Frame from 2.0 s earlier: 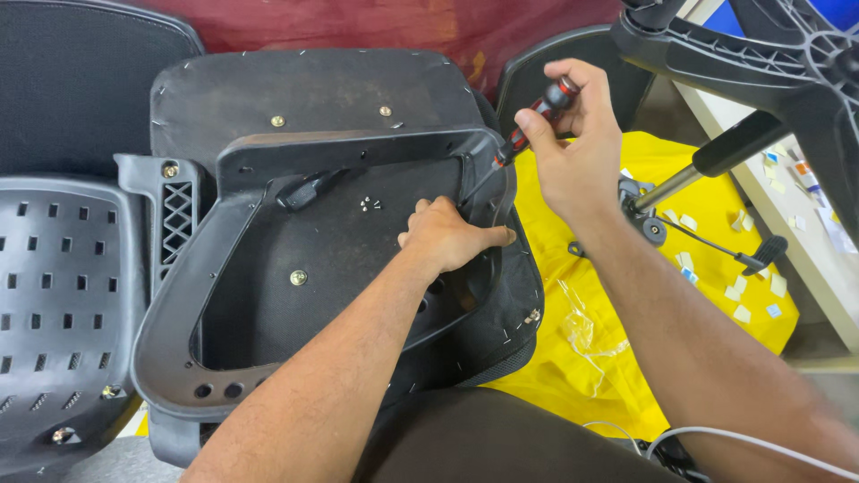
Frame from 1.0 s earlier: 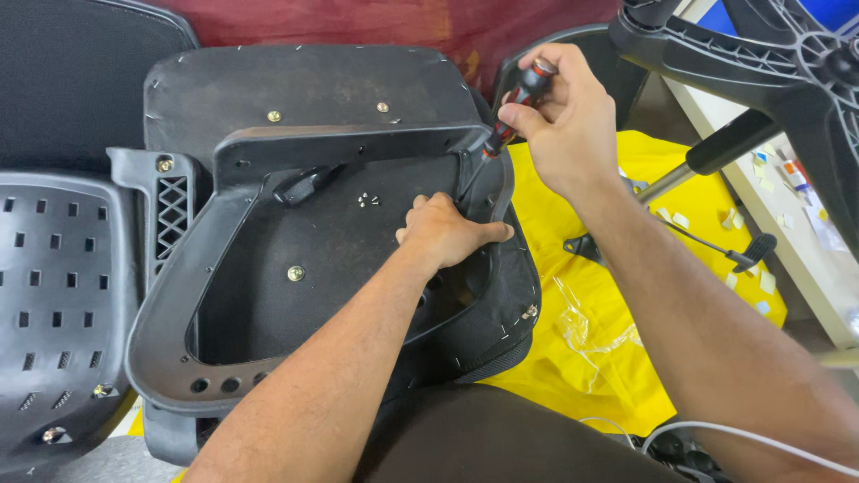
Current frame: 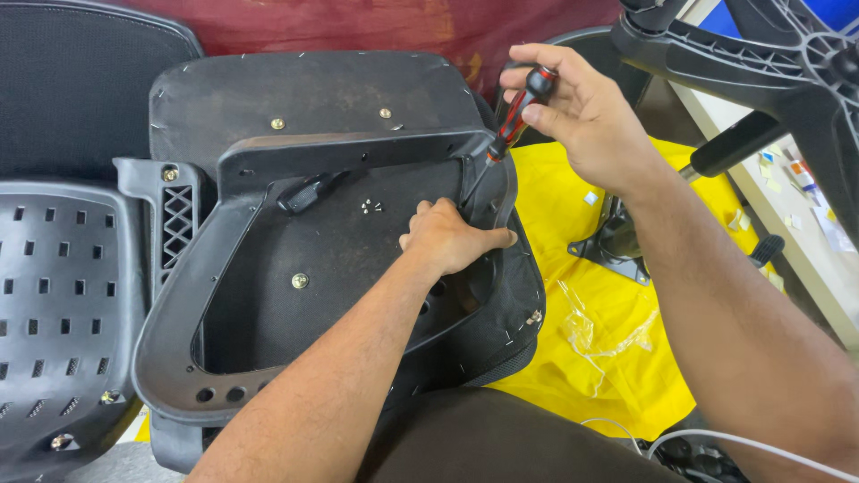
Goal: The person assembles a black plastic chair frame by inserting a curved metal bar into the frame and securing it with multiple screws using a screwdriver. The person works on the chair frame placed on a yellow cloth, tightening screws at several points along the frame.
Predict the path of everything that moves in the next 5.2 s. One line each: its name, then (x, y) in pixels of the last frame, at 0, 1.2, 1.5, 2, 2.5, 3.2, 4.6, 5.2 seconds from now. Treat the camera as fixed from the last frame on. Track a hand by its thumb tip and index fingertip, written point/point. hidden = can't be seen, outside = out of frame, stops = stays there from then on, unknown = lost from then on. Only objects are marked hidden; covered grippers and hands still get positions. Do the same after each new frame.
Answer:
right hand: (534, 121)/(525, 65) (529, 126)/(521, 70) (525, 126)/(548, 78) (510, 121)/(525, 67) (522, 120)/(523, 64) (508, 117)/(530, 66) (512, 128)/(514, 64) (512, 125)/(533, 66)

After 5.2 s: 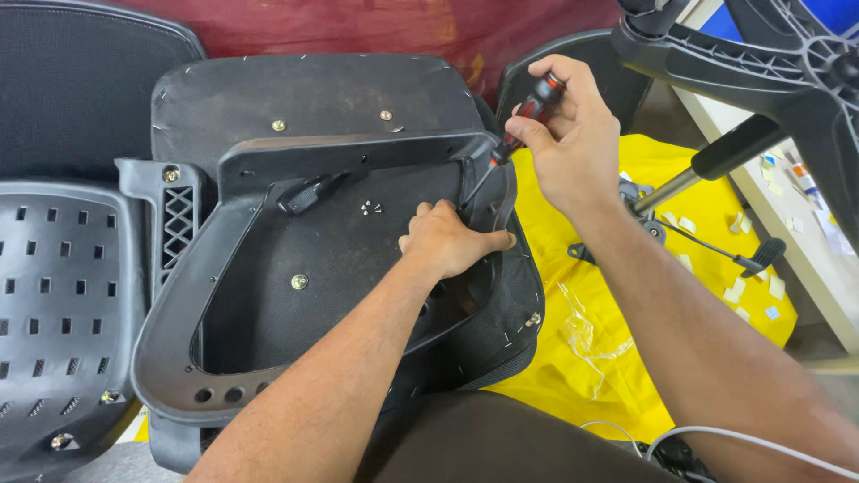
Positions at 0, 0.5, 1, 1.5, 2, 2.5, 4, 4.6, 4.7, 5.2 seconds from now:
red and black screwdriver: (514, 137) (559, 103) (600, 177) (581, 182) (587, 178) (528, 216) (536, 175) (532, 167) (528, 167) (564, 170)
black plastic armrest frame: (353, 154) (349, 160) (373, 164) stops
small black screw: hidden hidden hidden hidden hidden (394, 226) (385, 197) (389, 175) (388, 170) (434, 204)
left hand: (513, 245)/(448, 217) (512, 242)/(449, 220) (358, 204)/(353, 192) (378, 205)/(379, 200) (376, 191)/(380, 198) (375, 215)/(389, 226) (379, 196)/(393, 205) (376, 173)/(388, 179) (376, 170)/(388, 174) (419, 202)/(425, 201)
right hand: (513, 125)/(534, 67) (573, 80)/(639, 22) (634, 151)/(694, 120) (611, 153)/(667, 119) (642, 157)/(678, 136) (584, 211)/(620, 188) (593, 160)/(632, 130) (576, 153)/(636, 114) (564, 161)/(626, 121) (592, 164)/(671, 109)

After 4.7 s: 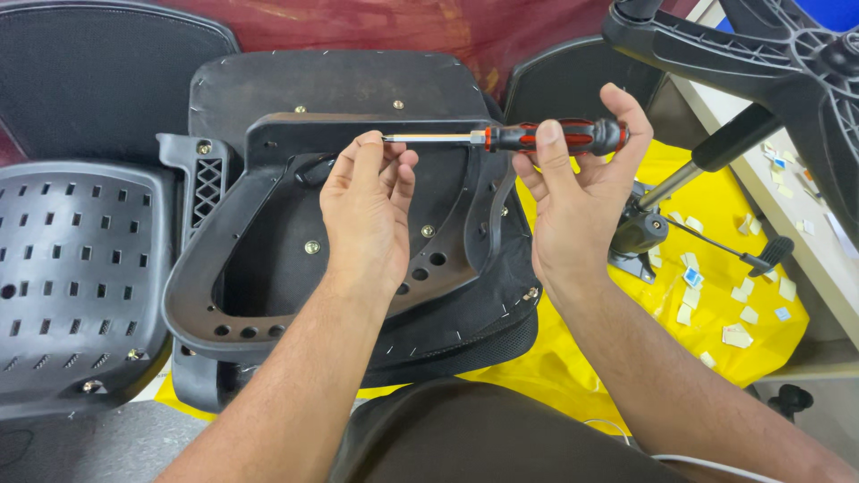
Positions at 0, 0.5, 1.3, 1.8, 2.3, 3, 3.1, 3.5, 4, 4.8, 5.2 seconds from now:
red and black screwdriver: (515, 137) (550, 141) (490, 192) (475, 180) (475, 180) (475, 186) (474, 185) (470, 190) stops
small black screw: (385, 138) (428, 174) (430, 247) (429, 245) hidden hidden hidden hidden hidden hidden hidden
left hand: (374, 137)/(385, 142) (414, 173)/(422, 174) (466, 288)/(425, 255) (467, 288)/(430, 257) (473, 292)/(424, 259) (476, 288)/(424, 260) (477, 287)/(424, 259) (477, 289)/(424, 257) (476, 289)/(424, 260) stops
right hand: (548, 128)/(609, 92) (575, 133)/(652, 81) (491, 188)/(528, 127) (488, 163)/(510, 99) (499, 168)/(518, 111) (479, 169)/(512, 124) (476, 172)/(514, 122) (476, 165)/(507, 116) (462, 174)/(484, 115) (466, 162)/(495, 109) (464, 164)/(494, 108)

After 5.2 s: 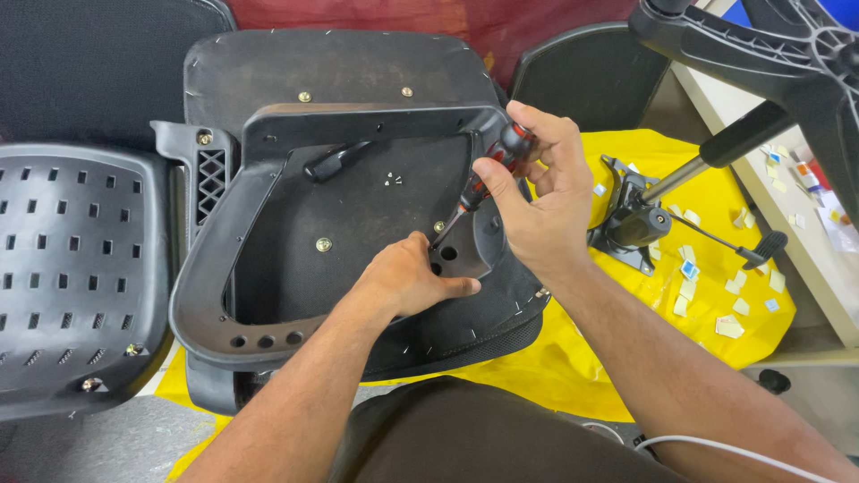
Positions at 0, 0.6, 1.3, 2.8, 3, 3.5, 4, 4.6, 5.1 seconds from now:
red and black screwdriver: (478, 185) (475, 174) (477, 180) (474, 173) (478, 182) (474, 181) (475, 183) (466, 183) (461, 182)
right hand: (476, 159)/(510, 100) (494, 177)/(506, 113) (474, 157)/(512, 95) (487, 174)/(496, 106) (473, 161)/(505, 100) (478, 168)/(492, 105) (482, 169)/(492, 110) (439, 134)/(463, 168) (449, 118)/(444, 139)

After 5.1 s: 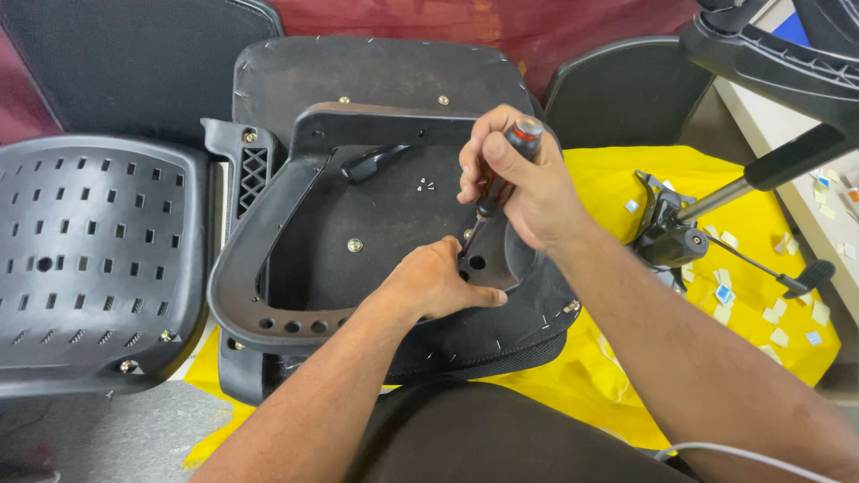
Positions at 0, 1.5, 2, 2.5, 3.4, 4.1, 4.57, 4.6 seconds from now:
right hand: (488, 127)/(481, 147) (509, 129)/(485, 146) (525, 104)/(500, 155) (538, 111)/(523, 151) (509, 118)/(524, 169) (546, 97)/(536, 150) (527, 96)/(535, 151) (538, 92)/(543, 147)

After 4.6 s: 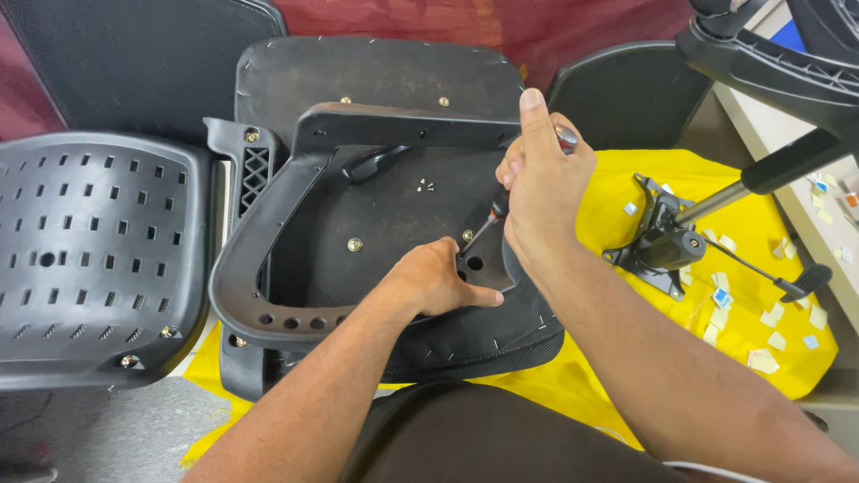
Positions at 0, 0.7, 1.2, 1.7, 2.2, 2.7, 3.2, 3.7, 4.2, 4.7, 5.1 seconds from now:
red and black screwdriver: (503, 201) (497, 200) (498, 197) (509, 200) (601, 171) (625, 199) (637, 193) (669, 204) (612, 184) stops
black plastic armrest frame: (412, 129) (412, 129) (409, 125) (411, 124) (424, 122) (427, 122) (414, 108) (422, 105) stops
left hand: (499, 302)/(453, 258) (500, 301)/(453, 263) (500, 299)/(455, 263) (502, 296)/(454, 250) (536, 257)/(479, 231) (497, 292)/(461, 255) (492, 249)/(461, 226) (426, 178)/(425, 176) (459, 213)/(464, 210) (456, 216)/(466, 211) (462, 217)/(470, 214)
right hand: (539, 93)/(543, 148) (520, 109)/(510, 142) (527, 90)/(520, 146) (541, 103)/(544, 159) (660, 93)/(633, 141) (696, 118)/(666, 169) (735, 113)/(694, 163) (777, 129)/(731, 168) (758, 109)/(691, 163) (766, 100)/(694, 163) (779, 107)/(697, 167)

